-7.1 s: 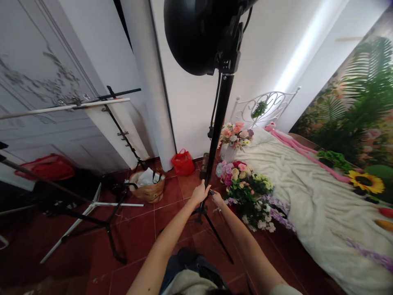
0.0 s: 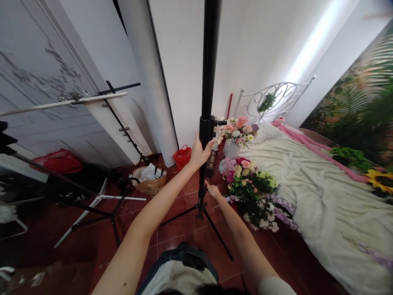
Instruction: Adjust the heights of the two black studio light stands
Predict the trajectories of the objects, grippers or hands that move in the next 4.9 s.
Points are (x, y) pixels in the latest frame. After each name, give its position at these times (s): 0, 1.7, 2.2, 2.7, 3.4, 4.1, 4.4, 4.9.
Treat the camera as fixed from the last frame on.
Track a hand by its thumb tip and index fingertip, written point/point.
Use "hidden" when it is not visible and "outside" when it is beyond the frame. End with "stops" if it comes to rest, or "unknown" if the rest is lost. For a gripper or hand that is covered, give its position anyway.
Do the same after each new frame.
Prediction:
black light stand with round reflector lamp: (206, 127) outside stops
left hand: (215, 141)/(206, 132) outside outside unknown

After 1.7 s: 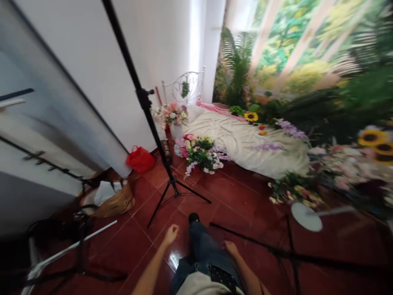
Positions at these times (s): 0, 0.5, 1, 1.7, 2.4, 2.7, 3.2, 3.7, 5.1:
black light stand with red-labelled lamp: (344, 265) (344, 265) (344, 265) outside outside outside outside outside outside
left hand: (179, 226)/(178, 227) (190, 294)/outside unknown

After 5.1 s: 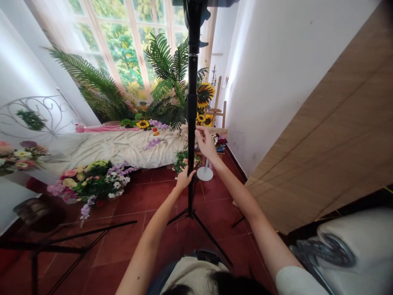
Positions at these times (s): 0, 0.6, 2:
right hand: (196, 135)/(194, 131) (198, 178)/(196, 186) (197, 176)/(196, 183)

